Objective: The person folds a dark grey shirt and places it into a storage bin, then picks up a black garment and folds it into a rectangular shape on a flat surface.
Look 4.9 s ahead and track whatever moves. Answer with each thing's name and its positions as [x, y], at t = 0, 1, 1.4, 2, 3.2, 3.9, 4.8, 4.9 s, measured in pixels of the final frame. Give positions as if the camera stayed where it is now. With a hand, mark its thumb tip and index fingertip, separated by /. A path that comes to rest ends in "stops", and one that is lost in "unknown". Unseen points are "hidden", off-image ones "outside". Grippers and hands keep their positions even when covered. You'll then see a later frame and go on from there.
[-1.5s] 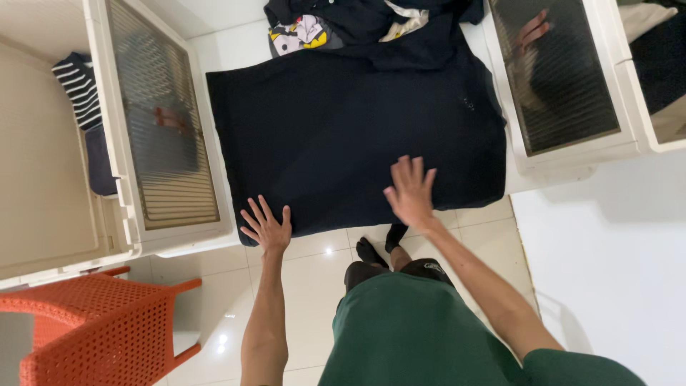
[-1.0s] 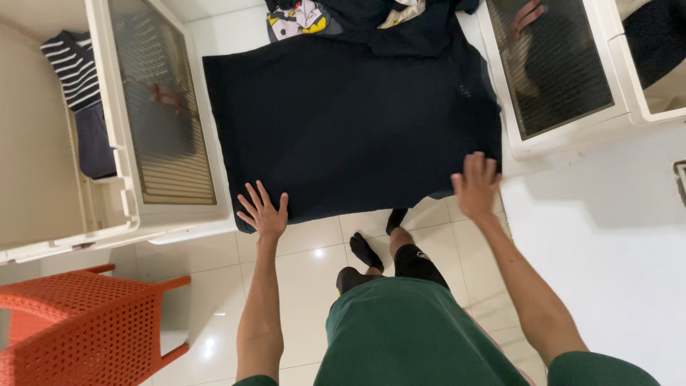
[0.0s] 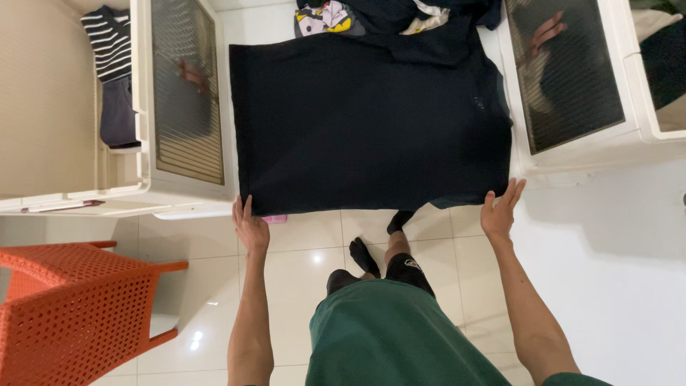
black T-shirt: [370, 122] [371, 122] [371, 122] [369, 125] [370, 115] [368, 105] [364, 99] [364, 98]
left hand: [254, 218]/[249, 196] [256, 206]/[241, 198] [257, 207]/[242, 200] [256, 204]/[246, 214] [234, 186]/[237, 179] [238, 153]/[241, 157] [239, 138]/[236, 145] [241, 138]/[237, 145]
right hand: [490, 192]/[516, 177] [490, 191]/[513, 177] [475, 202]/[493, 175] [494, 187]/[506, 192] [513, 147]/[508, 151] [476, 159]/[489, 169] [476, 115]/[486, 105] [478, 117]/[491, 107]

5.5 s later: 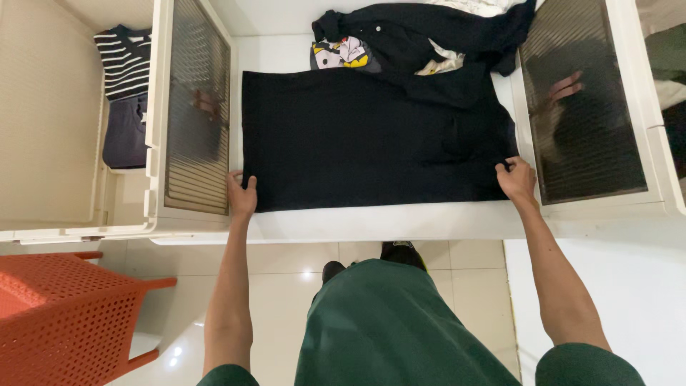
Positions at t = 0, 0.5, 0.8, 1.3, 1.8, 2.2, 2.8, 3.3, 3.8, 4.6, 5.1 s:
left hand: [252, 176]/[241, 171] [255, 190]/[256, 170] [252, 183]/[251, 161] [260, 174]/[250, 156] [253, 182]/[247, 167] [259, 182]/[257, 160] [255, 172]/[257, 152] [257, 169]/[253, 147] [294, 171]/[280, 153] [359, 204]/[350, 183] [355, 207]/[348, 185]
right hand: [499, 165]/[507, 159] [500, 171]/[487, 155] [504, 158]/[498, 138] [493, 156]/[496, 129] [497, 163]/[506, 157] [510, 161]/[515, 163] [495, 155]/[491, 131] [496, 148]/[488, 126] [488, 149]/[486, 130] [377, 199]/[375, 181] [476, 202]/[476, 190]

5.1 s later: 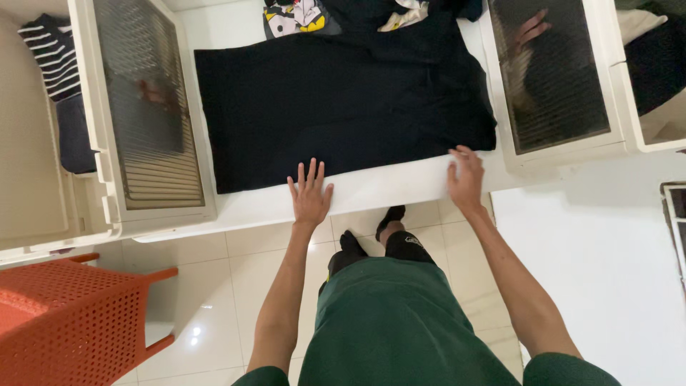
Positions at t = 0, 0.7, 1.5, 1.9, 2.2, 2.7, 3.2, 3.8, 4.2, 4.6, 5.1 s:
black T-shirt: [346, 104] [348, 109] [360, 107] [354, 104] [354, 104] [351, 105] [348, 107] [345, 112] stops
left hand: [332, 184]/[321, 163] [330, 190]/[321, 167] [379, 192]/[367, 168] [379, 191]/[366, 167] [379, 191]/[367, 167] [377, 179]/[365, 164] [410, 115]/[398, 95] [408, 101]/[393, 86] [392, 159]/[383, 133] [367, 164]/[355, 143] [330, 181]/[309, 167]
right hand: [453, 164]/[452, 152] [495, 144]/[497, 138] [485, 150]/[496, 138] [479, 124]/[483, 140] [486, 121]/[489, 121] [479, 105]/[482, 104] [467, 116]/[473, 104] [470, 100]/[474, 88] [432, 139]/[438, 115] [441, 155]/[448, 129] [460, 162]/[478, 138]

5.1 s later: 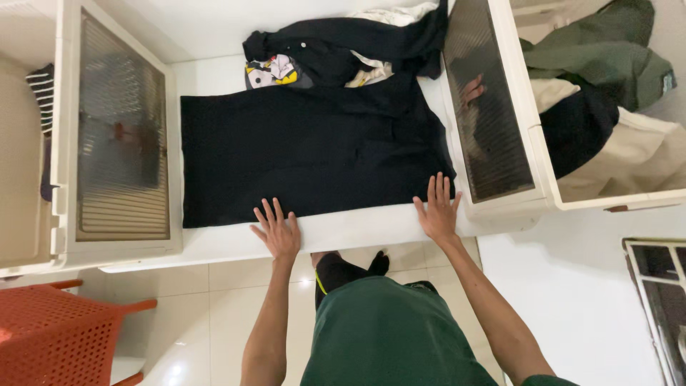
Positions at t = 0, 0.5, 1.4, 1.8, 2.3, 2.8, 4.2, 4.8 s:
left hand: [291, 214]/[273, 200] [325, 208]/[321, 189] [291, 195]/[275, 177] [332, 217]/[319, 197] [338, 219]/[324, 200] [332, 190]/[328, 184] [364, 151]/[359, 148] [362, 157]/[363, 153]
right hand: [416, 199]/[434, 177] [345, 203]/[346, 181] [350, 198]/[348, 176] [412, 196]/[419, 173] [419, 196]/[430, 175] [423, 188]/[428, 178] [408, 138]/[412, 135] [422, 135]/[421, 133]

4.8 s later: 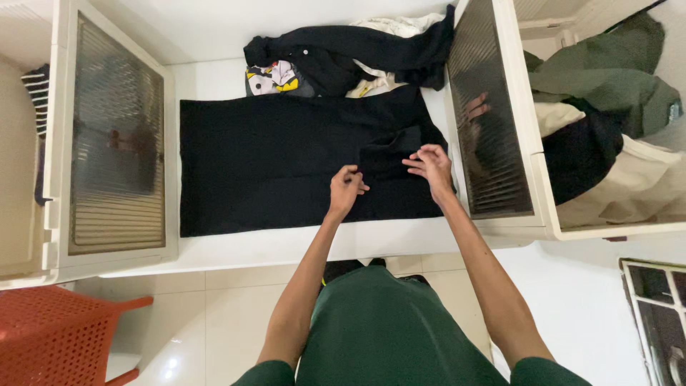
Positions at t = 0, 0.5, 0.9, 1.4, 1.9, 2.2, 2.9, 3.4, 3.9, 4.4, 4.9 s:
left hand: [359, 175]/[360, 170] [362, 209]/[360, 203] [362, 209]/[361, 194] [368, 219]/[363, 183] [369, 210]/[362, 174] [367, 217]/[360, 178] [375, 212]/[353, 176] [371, 219]/[364, 188] [371, 215]/[362, 184] [370, 216]/[362, 185] [305, 208]/[294, 186]
right hand: [422, 154]/[421, 152] [425, 202]/[423, 201] [428, 203]/[428, 189] [424, 204]/[422, 181] [420, 205]/[422, 169] [423, 207]/[424, 165] [422, 207]/[427, 172] [418, 207]/[415, 190] [398, 197]/[404, 173] [381, 201]/[382, 180] [378, 197]/[380, 175]

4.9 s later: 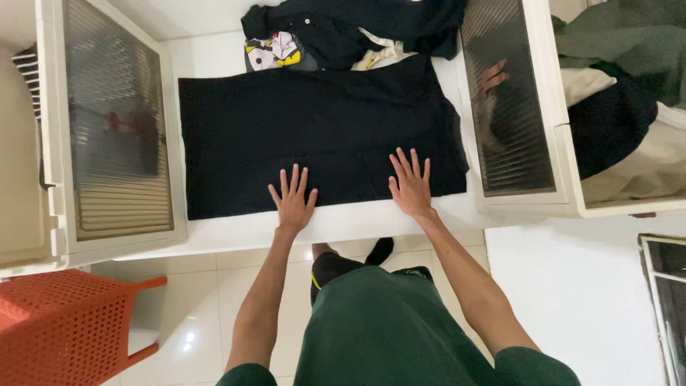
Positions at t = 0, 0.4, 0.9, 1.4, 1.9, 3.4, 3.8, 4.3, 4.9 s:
black T-shirt: [322, 138] [322, 138] [322, 138] [322, 138] [322, 138] [324, 145] [320, 146] [327, 168] [330, 180]
left hand: [316, 191]/[304, 168] [267, 197]/[250, 178] [308, 198]/[291, 178] [379, 206]/[370, 171] [383, 210]/[372, 163] [243, 187]/[214, 173] [243, 196]/[217, 182] [248, 221]/[222, 204] [265, 225]/[240, 210]
right hand: [391, 180]/[392, 157] [391, 182]/[393, 159] [385, 188]/[394, 161] [400, 186]/[407, 163] [402, 183]/[406, 159] [404, 166]/[429, 144] [408, 167]/[433, 148] [416, 195]/[440, 174] [421, 208]/[441, 187]

